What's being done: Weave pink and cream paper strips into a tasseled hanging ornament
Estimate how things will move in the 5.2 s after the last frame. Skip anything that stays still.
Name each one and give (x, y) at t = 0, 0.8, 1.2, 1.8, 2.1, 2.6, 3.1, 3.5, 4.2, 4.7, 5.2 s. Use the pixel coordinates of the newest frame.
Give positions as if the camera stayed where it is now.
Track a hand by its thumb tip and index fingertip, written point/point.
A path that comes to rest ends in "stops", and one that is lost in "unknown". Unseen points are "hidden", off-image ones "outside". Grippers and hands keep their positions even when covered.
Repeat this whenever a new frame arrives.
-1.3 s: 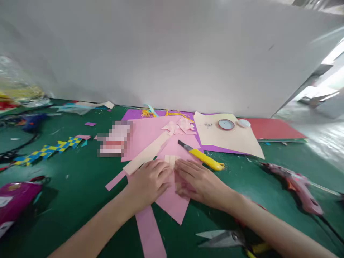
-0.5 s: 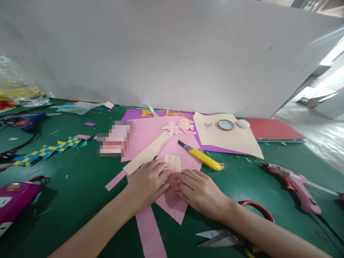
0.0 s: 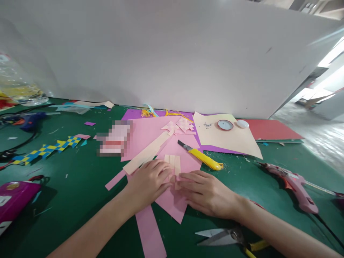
left hand: (170, 180)/(174, 172) (172, 184)/(174, 171) (168, 180)/(175, 173) (167, 187)/(171, 185) (166, 185)/(169, 187) (167, 192)/(169, 198) (169, 189)/(173, 189) (173, 186)/(174, 187) (174, 188)/(178, 185) (174, 188)/(179, 175) (175, 189)/(176, 171)
right hand: (187, 200)/(181, 197) (187, 201)/(176, 193) (185, 200)/(175, 192) (177, 192)/(176, 189) (172, 190)/(173, 188) (172, 189)/(173, 191) (183, 184)/(180, 187) (188, 198)/(185, 198) (189, 184)/(181, 173) (187, 183)/(180, 175) (182, 176)/(182, 172)

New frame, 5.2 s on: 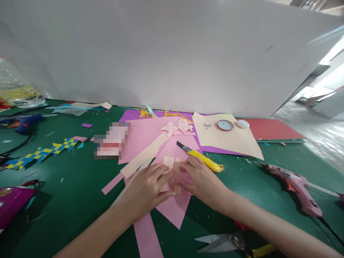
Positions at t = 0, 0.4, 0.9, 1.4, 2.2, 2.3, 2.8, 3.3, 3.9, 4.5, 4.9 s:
left hand: (174, 193)/(175, 174) (173, 193)/(173, 173) (173, 192)/(176, 176) (172, 190)/(176, 182) (164, 178)/(173, 172) (165, 184)/(169, 175) (167, 192)/(170, 189) (167, 191)/(168, 191) (153, 205)/(169, 196) (162, 192)/(170, 188) (169, 181)/(176, 175)
right hand: (181, 179)/(180, 175) (179, 185)/(178, 167) (178, 187)/(176, 166) (178, 187)/(176, 166) (180, 198)/(173, 178) (180, 197)/(173, 178) (180, 191)/(173, 176) (180, 193)/(172, 179) (181, 193)/(172, 178) (177, 199)/(174, 184) (182, 176)/(179, 182)

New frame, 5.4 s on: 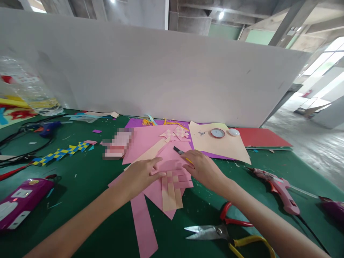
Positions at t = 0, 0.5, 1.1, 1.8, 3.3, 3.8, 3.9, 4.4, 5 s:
left hand: (165, 172)/(165, 159) (164, 183)/(168, 177) (162, 178)/(168, 176) (158, 179)/(164, 179) (167, 186)/(170, 180) (167, 186)/(171, 180) (166, 186)/(171, 179) (168, 186)/(174, 177) (168, 186)/(175, 177)
right hand: (185, 164)/(179, 158) (175, 179)/(176, 180) (177, 179)/(174, 177) (178, 179)/(174, 178) (178, 192)/(172, 177) (178, 192)/(172, 179) (179, 189)/(173, 177) (179, 188)/(172, 174) (185, 172)/(177, 166)

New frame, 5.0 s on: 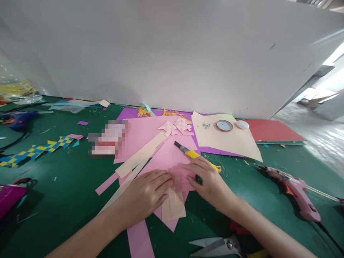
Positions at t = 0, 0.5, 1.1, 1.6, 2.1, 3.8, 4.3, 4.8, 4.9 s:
woven pink and cream paper strips: (174, 191) (174, 191) (174, 191) (174, 191) (174, 191) (180, 206) (173, 196) stops
yellow utility knife: (196, 157) (196, 157) (196, 157) (196, 157) (196, 157) (196, 157) (195, 157) (197, 138) (197, 139)
left hand: (168, 193)/(177, 180) (168, 194)/(176, 181) (169, 194)/(177, 181) (169, 194)/(177, 181) (170, 194)/(176, 182) (165, 248)/(171, 203) (171, 207)/(174, 173) (168, 205)/(173, 172) (165, 204)/(172, 173)
right hand: (189, 175)/(179, 168) (188, 174)/(182, 163) (185, 180)/(175, 168) (184, 186)/(177, 167) (183, 187)/(176, 168) unknown

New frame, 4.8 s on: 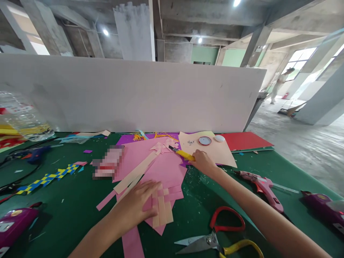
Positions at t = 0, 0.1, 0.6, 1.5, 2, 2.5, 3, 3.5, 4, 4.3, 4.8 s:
woven pink and cream paper strips: (162, 202) (162, 202) (163, 200) (180, 193) (190, 187) (191, 189) (191, 190) (194, 192) (198, 196) stops
left hand: (157, 211)/(161, 183) (155, 210)/(161, 183) (157, 212)/(164, 184) (177, 180)/(179, 172) (173, 190)/(174, 172) (187, 184)/(186, 175) (185, 184)/(185, 176) (188, 193)/(192, 193) (204, 191)/(202, 179) (204, 189)/(202, 183) (202, 189)/(199, 188)
right hand: (189, 161)/(193, 160) (184, 164)/(187, 162) (165, 196)/(168, 181) (182, 184)/(189, 182) (190, 178)/(194, 178) (191, 179)/(189, 178) (203, 182)/(195, 175) (240, 171)/(242, 176) (256, 189)/(270, 196) (257, 188)/(269, 195) (257, 186)/(268, 192)

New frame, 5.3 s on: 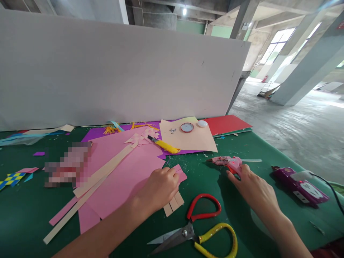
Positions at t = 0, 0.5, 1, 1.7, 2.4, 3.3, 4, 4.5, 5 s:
pink hot glue gun: (232, 164) (227, 163) (220, 165) (193, 171) (190, 169) (192, 170) (215, 162) (231, 162) (232, 162)
left hand: (176, 183)/(175, 184) (176, 181)/(176, 182) (173, 181)/(184, 168) (168, 181)/(171, 181) (166, 180)/(171, 181) (166, 180)/(171, 181) (166, 180)/(171, 181) (167, 182)/(172, 163) (171, 182)/(181, 167)
right hand: (230, 171)/(239, 175) (227, 172)/(236, 175) (222, 176)/(230, 177) (201, 180)/(204, 174) (202, 179)/(202, 174) (204, 180)/(203, 176) (219, 173)/(225, 165) (232, 169)/(240, 165) (232, 169)/(240, 165)

